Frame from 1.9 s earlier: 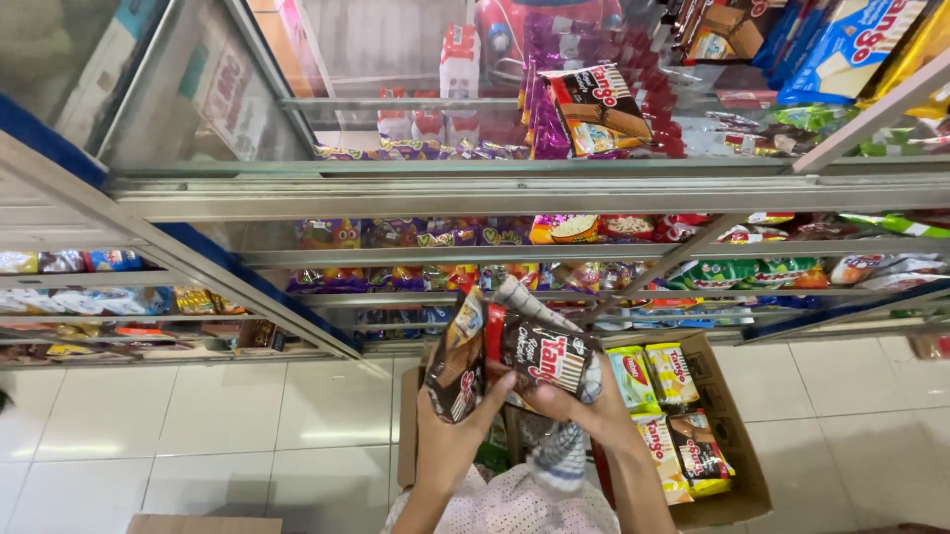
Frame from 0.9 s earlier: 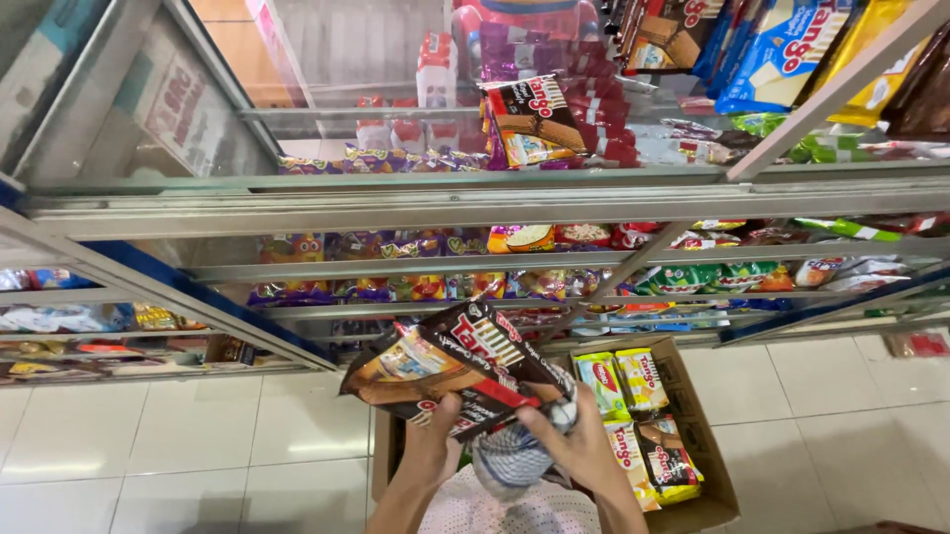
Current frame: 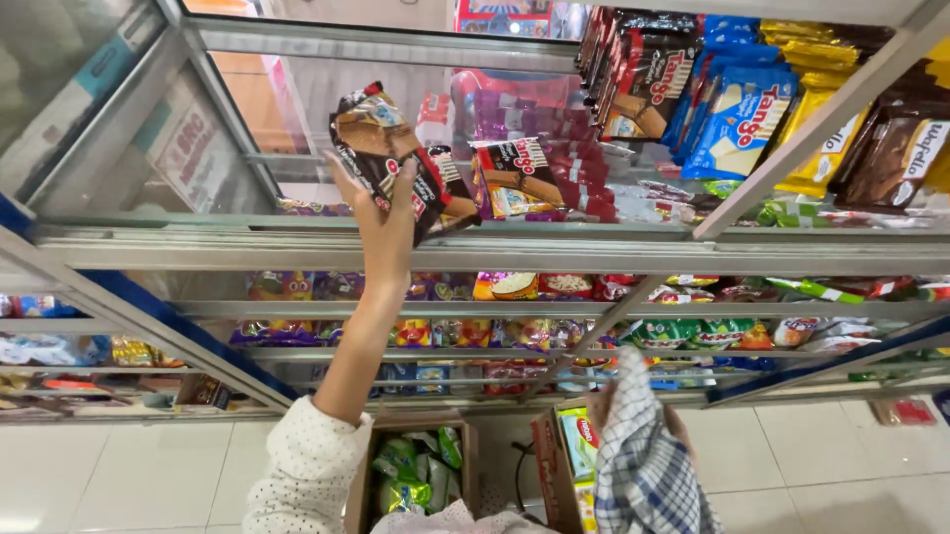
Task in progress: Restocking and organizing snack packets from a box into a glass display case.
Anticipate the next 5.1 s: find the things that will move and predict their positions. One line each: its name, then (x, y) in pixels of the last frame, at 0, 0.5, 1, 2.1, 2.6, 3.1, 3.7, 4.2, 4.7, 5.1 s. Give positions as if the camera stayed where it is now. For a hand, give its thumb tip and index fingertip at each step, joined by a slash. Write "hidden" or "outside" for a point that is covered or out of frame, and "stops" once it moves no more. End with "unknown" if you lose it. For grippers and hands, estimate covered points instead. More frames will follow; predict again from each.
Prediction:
blue and white checked cloth: (646, 452) (578, 387) (546, 399) (403, 443) (414, 393) (267, 208) (168, 208) stops
dark Tango chocolate wafer packet: (380, 153) (529, 353) (506, 423) (384, 384) (378, 455) outside (266, 366) (616, 164) (668, 84) (680, 89)
left hand: (409, 167)/(346, 146) (506, 381)/(489, 343) (526, 446)/(534, 392) (349, 441)/(434, 382) (332, 480)/(408, 430) outside/(235, 528) (220, 386)/(198, 349) (596, 171)/(587, 134) (656, 59)/(653, 34) (671, 61)/(668, 39)
right hand: (702, 408)/(663, 381) (624, 446)/(642, 389) (554, 374)/(545, 366) (423, 500)/(423, 396) (401, 437)/(416, 376) (247, 194)/(292, 158) (286, 346)/(278, 237) (635, 195)/(641, 177) (647, 157)/(646, 161) (608, 123)/(707, 87)

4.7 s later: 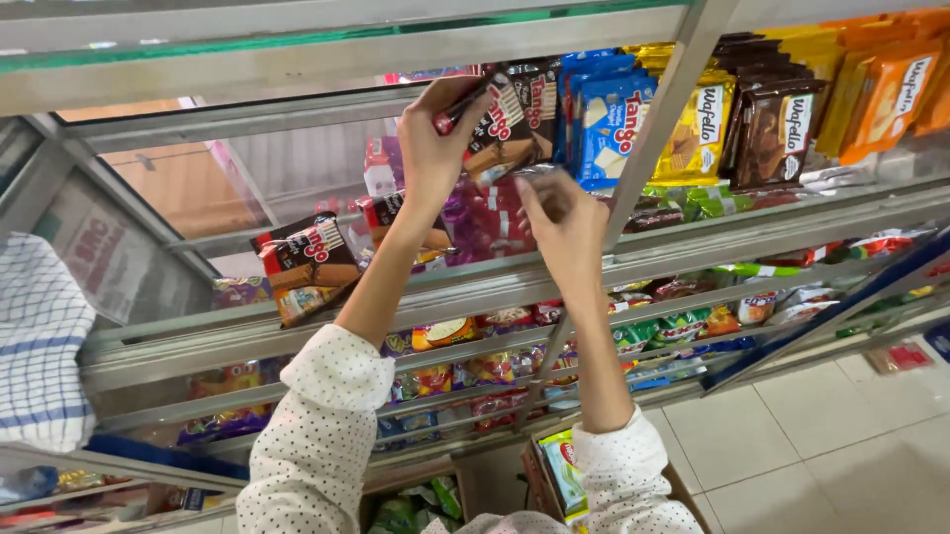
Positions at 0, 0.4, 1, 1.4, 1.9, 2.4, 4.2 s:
dark Tango chocolate wafer packet: (404, 227) (404, 227) (404, 227) (383, 216) (470, 124) (518, 124) hidden
dark Tango chocolate wafer packet: (309, 267) (309, 267) (328, 258) (324, 245) (262, 227) (260, 233) hidden
dark Tango chocolate wafer packet: (502, 122) (523, 121) (516, 111) (499, 123) hidden hidden hidden
left hand: (488, 99)/(479, 77) (506, 97)/(499, 78) (331, 246)/(264, 230) (349, 250)/(275, 211) (269, 231)/(257, 211) (263, 239)/(249, 224) (571, 320)/(554, 291)
right hand: (512, 190)/(520, 191) (474, 163)/(558, 111) (481, 144)/(556, 103) (361, 235)/(424, 164) (436, 166)/(516, 108) (485, 160)/(560, 123) outside

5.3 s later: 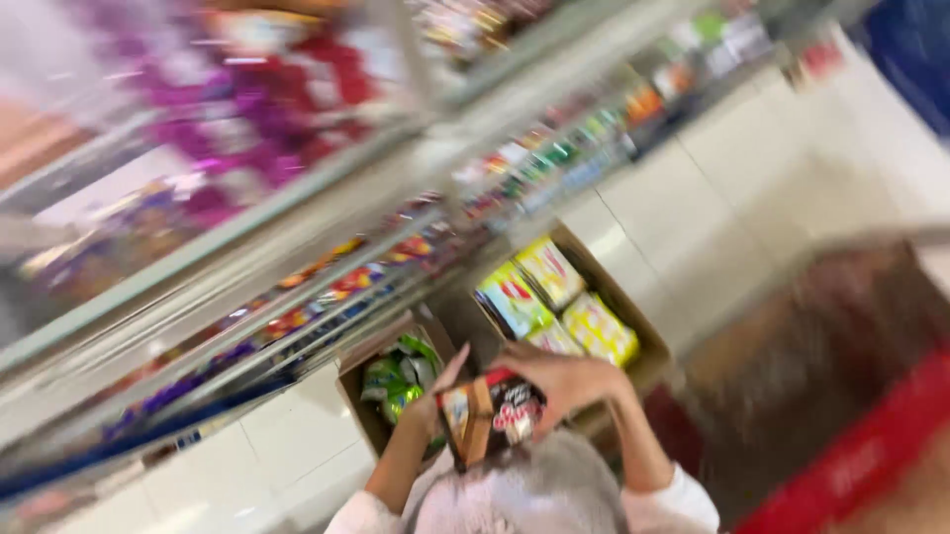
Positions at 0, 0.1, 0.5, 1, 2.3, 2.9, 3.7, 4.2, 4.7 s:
blue and white checked cloth: outside outside outside outside (283, 461) outside (261, 481) outside outside
dark Tango chocolate wafer packet: (491, 417) (467, 445) (303, 508) outside outside outside outside outside outside
left hand: (463, 349)/(489, 384) (447, 398)/(462, 403) outside/(305, 517) outside outside outside/(153, 525) outside/(214, 532) outside/(228, 514) outside
right hand: (536, 451)/(483, 374) (503, 477)/(438, 396) outside outside (273, 449)/(268, 419) outside (247, 460)/(283, 407) outside outside/(271, 513)

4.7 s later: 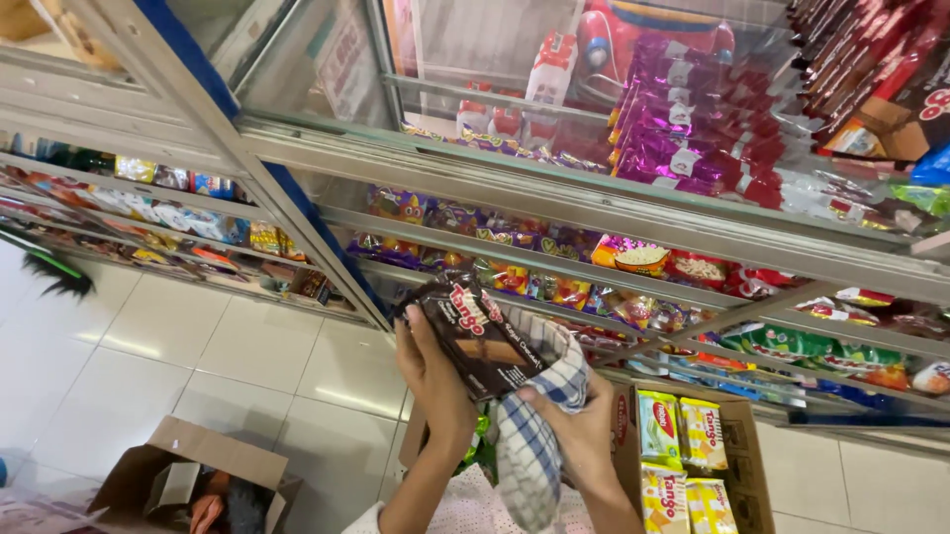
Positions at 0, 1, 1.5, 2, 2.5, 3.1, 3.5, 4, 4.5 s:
blue and white checked cloth: (534, 415) (292, 79) (314, 117) stops
dark Tango chocolate wafer packet: (475, 334) (234, 372) (327, 315) (780, 261) outside outside hidden hidden hidden
yellow Tango cheese wafer packet: (665, 501) (665, 501) (665, 501) (665, 501) (665, 501) (665, 501) (665, 501) (665, 501) (689, 524)
left hand: (410, 316)/(430, 301) (206, 390)/(229, 372) (312, 319)/(311, 294) (720, 305)/(716, 261) outside (920, 150)/(909, 103) outside (693, 474)/(701, 454) (685, 485)/(681, 466)
right hand: (526, 388)/(533, 371) (259, 134)/(301, 28) (387, 338)/(389, 224) (782, 355)/(801, 315) (819, 528)/(807, 505) outside/(808, 519) outside (658, 516)/(693, 520) outside

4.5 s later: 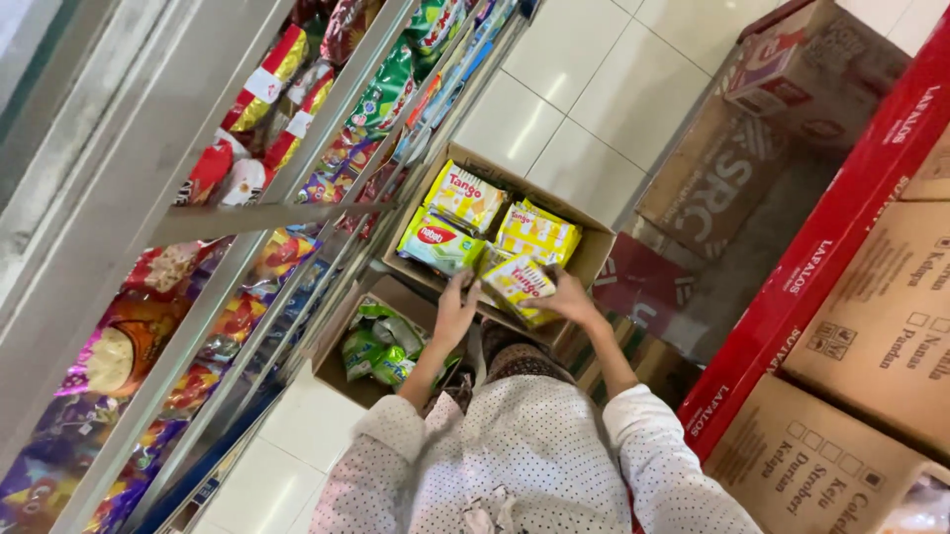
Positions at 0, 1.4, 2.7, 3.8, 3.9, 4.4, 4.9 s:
yellow Tango cheese wafer packet: (521, 286) outside outside outside outside outside outside
pair of yellow Tango cheese wafer packets: (512, 297) outside outside outside outside outside outside
left hand: (481, 286)/(470, 268) outside/(279, 533) outside outside outside outside outside
right hand: (523, 305)/(544, 269) outside outside outside outside outside outside

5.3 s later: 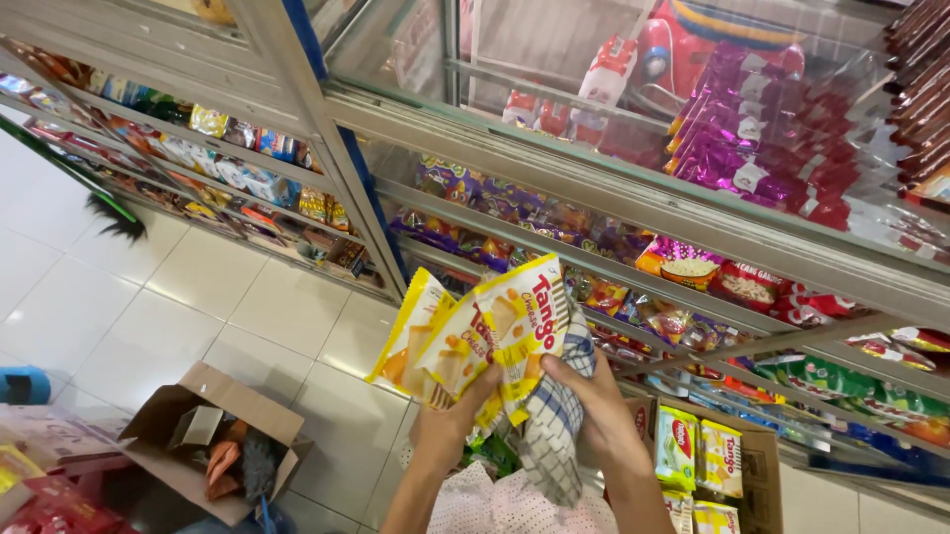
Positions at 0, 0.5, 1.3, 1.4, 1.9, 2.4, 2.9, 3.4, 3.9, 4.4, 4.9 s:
blue and white checked cloth: (558, 415) (519, 355) (524, 336) (531, 336) (585, 368) (545, 363) (600, 386) (764, 257) (893, 307) (618, 365) (639, 410)
yellow Tango cheese wafer packet: (512, 329) (454, 342) (487, 373) (494, 381) (521, 386) (506, 313) (574, 309) (780, 129) (758, 153) stops
pair of yellow Tango cheese wafer packets: (430, 341) (399, 347) (451, 333) (456, 333) (464, 343) (445, 317) (494, 323) (484, 329) (475, 321) (530, 355) (586, 405)
left hand: (494, 375)/(486, 349) (472, 384)/(473, 365) (496, 374)/(512, 350) (499, 387)/(512, 359) (499, 398)/(516, 361) (500, 344)/(514, 323) (537, 360)/(529, 336) (485, 364)/(529, 308) (474, 345)/(487, 318) (543, 401)/(558, 362) (603, 478)/(606, 361)
right hand: (550, 361)/(552, 334) (505, 412)/(512, 375) (486, 400)/(509, 331) (503, 368)/(525, 299) (592, 312)/(585, 335) (507, 419)/(532, 352) (589, 388)/(619, 362) (844, 177)/(876, 202) (943, 307)/outside (554, 432)/(580, 354) (678, 355)/(655, 354)

